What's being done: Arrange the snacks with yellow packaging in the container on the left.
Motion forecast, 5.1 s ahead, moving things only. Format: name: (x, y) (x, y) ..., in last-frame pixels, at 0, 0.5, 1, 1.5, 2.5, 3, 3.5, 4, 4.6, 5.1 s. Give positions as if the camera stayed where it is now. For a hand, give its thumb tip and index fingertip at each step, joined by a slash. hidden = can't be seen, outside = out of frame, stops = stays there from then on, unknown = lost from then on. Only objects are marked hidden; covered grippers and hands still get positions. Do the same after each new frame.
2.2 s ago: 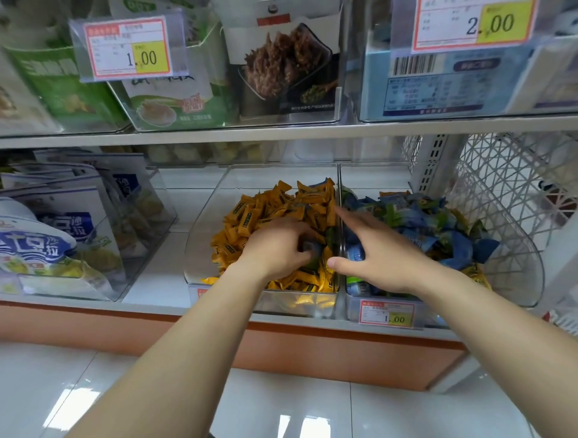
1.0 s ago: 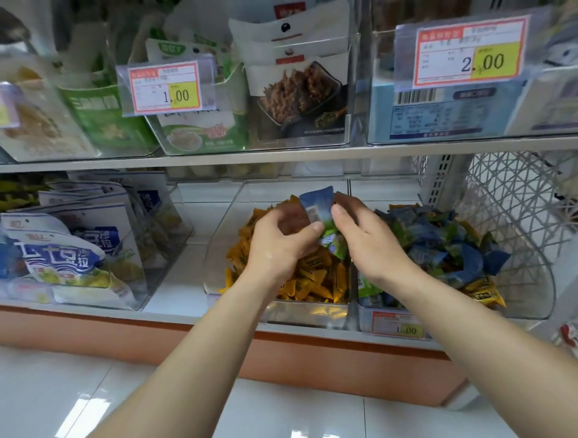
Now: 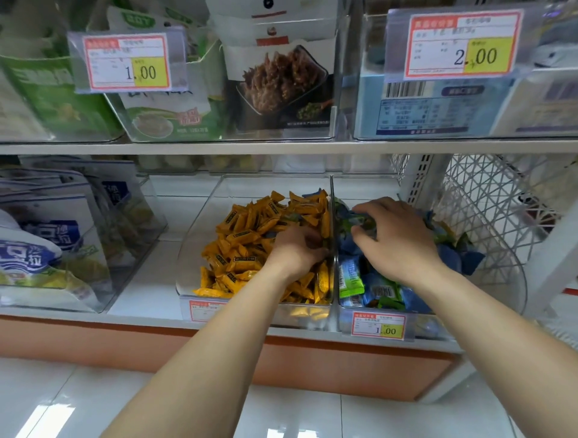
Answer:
blue and green snack packet: (312, 196) (312, 196) (312, 196) (312, 196) (299, 193) (291, 192) (376, 208) hidden hidden hidden
blue and green snack packet: hidden hidden hidden hidden hidden hidden hidden (279, 232) (343, 212) hidden
pile of yellow snack packets: (266, 248) (266, 248) (279, 252) (287, 253) (287, 253) (287, 253) (282, 254) (281, 252) (281, 252) (270, 246)
left hand: (327, 247)/(324, 240) (296, 227)/(298, 219) (304, 223)/(294, 213) (277, 228)/(275, 212) (324, 194)/(310, 191) (291, 184)/(285, 186) (288, 209)/(289, 210) (286, 240)/(286, 226) (302, 214)/(300, 210) (294, 288)/(296, 262)
right hand: (353, 224)/(353, 207) (320, 222)/(314, 219) (334, 225)/(336, 203) (315, 247)/(325, 206) (351, 238)/(348, 224) (339, 221)/(340, 192) (368, 212)/(366, 203) (354, 235)/(359, 226) (344, 214)/(341, 200) (316, 261)/(311, 232)

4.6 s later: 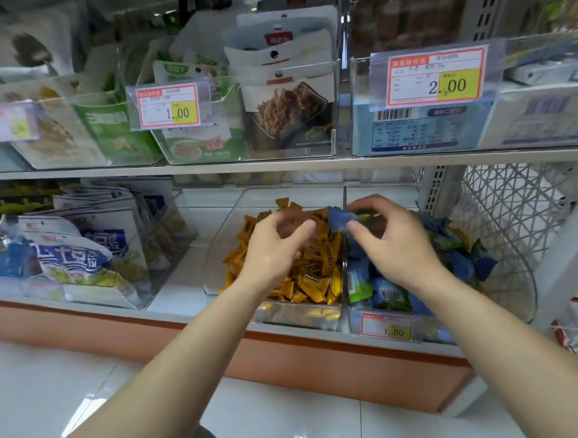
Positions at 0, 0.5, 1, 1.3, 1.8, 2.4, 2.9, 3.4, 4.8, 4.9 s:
blue and green snack packet: hidden hidden hidden hidden hidden hidden hidden hidden (265, 216) (295, 205)
pile of yellow snack packets: (294, 257) (285, 251) (281, 254) (266, 253) (269, 253) (268, 252) (268, 265) (274, 260) (268, 263) (268, 263)
left hand: (312, 221)/(310, 218) (308, 290)/(311, 266) (268, 255)/(270, 234) (224, 249)/(221, 231) (206, 283)/(205, 270) (221, 292)/(207, 273) (224, 276)/(209, 246) (210, 251)/(212, 236) (213, 249)/(214, 237) (212, 242)/(210, 226)
right hand: (349, 221)/(346, 209) (325, 264)/(322, 238) (321, 274)/(319, 242) (290, 271)/(282, 249) (253, 283)/(249, 290) (248, 285)/(239, 283) (255, 245)/(249, 231) (244, 272)/(253, 260) (260, 223)/(263, 216) (292, 213)/(286, 202)

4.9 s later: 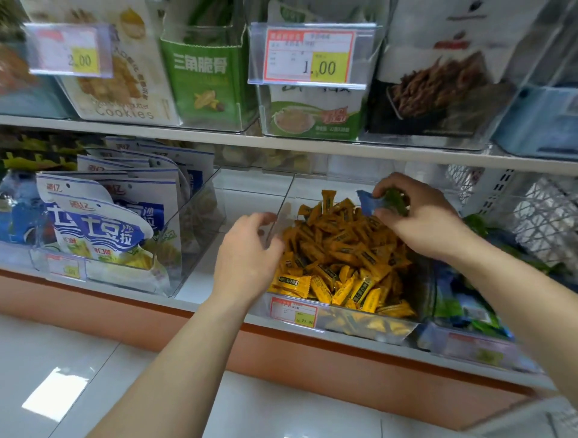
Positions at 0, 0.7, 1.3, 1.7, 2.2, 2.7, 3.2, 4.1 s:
blue and green snack packet: hidden hidden hidden hidden hidden (388, 228) (447, 228) hidden
pile of yellow snack packets: (341, 262) (351, 254) (343, 257) (340, 256) (345, 258) (342, 260) (366, 263) (333, 260)
left hand: (278, 233)/(275, 214) (415, 252)/(412, 225) (352, 241)/(331, 241) (384, 272)/(384, 227) (363, 256)/(356, 231) (388, 233)/(382, 230) (424, 223)/(431, 220) (392, 235)/(377, 220)
right hand: (373, 210)/(372, 197) (417, 265)/(420, 223) (421, 267)/(418, 223) (423, 267)/(420, 222) (423, 266)/(419, 222) (423, 266)/(420, 221) (440, 230)/(437, 205) (454, 252)/(456, 230)

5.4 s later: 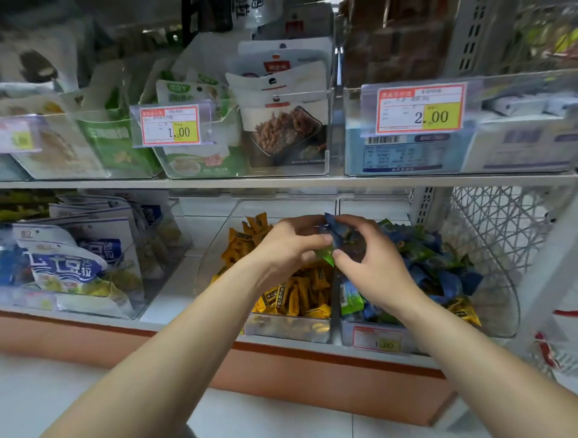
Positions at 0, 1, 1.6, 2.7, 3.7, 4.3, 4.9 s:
left hand: (332, 240)/(335, 222) (329, 251)/(328, 239) (292, 254)/(292, 237) (316, 271)/(310, 249) (283, 251)/(277, 222) (307, 260)/(305, 251) (307, 261)/(305, 257)
right hand: (333, 248)/(334, 215) (325, 253)/(336, 223) (329, 257)/(337, 225) stops

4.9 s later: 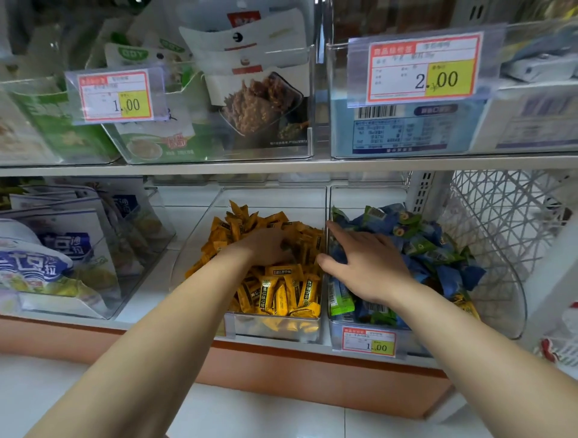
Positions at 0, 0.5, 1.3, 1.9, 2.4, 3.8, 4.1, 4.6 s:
pile of yellow snack packets: (269, 264) (265, 275) (234, 269) (264, 270) (252, 263) (282, 269) (267, 263) (275, 258)
left hand: (295, 254)/(294, 250) (291, 219)/(288, 218) (186, 258)/(178, 237) (186, 268)/(191, 253) stops
right hand: (319, 253)/(326, 220) (305, 236)/(306, 210) (248, 251)/(252, 235) (238, 277)/(247, 253) (182, 309)/(199, 299) (261, 261)/(256, 233) (209, 299)/(203, 301) (213, 309)/(209, 300)

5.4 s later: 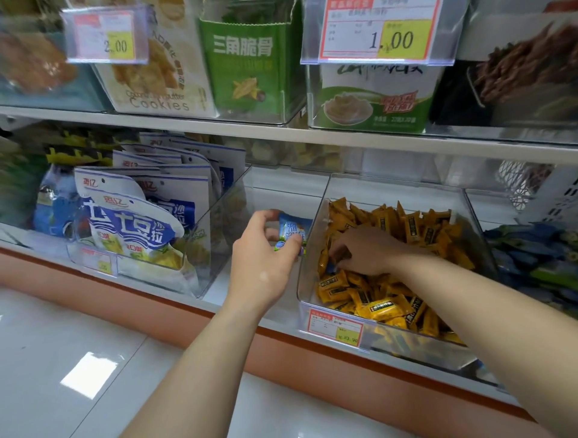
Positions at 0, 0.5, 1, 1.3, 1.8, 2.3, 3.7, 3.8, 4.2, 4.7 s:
blue and green snack packet: (292, 233) (289, 234) (324, 225) (423, 259) (569, 229) hidden hidden hidden hidden hidden
blue and green snack packet: (331, 267) (337, 278) (359, 240) (469, 246) (576, 223) hidden hidden hidden hidden hidden
pile of yellow snack packets: (393, 269) (389, 270) (393, 275) (393, 275) (393, 275) (385, 274) (394, 281) (392, 280) (391, 285) (384, 280)
left hand: (298, 233)/(282, 210) (296, 232)/(280, 210) (331, 228)/(307, 213) (426, 251)/(425, 247) (435, 256)/(436, 250) (313, 245)/(313, 232) stops
right hand: (335, 262)/(327, 257) (338, 285)/(328, 271) (356, 227)/(360, 226) (475, 233)/(436, 238) (553, 235)/(559, 212) (359, 227)/(360, 222) (328, 268)/(321, 250) (346, 273)/(333, 255) (345, 230)/(364, 238) (343, 235)/(338, 231)

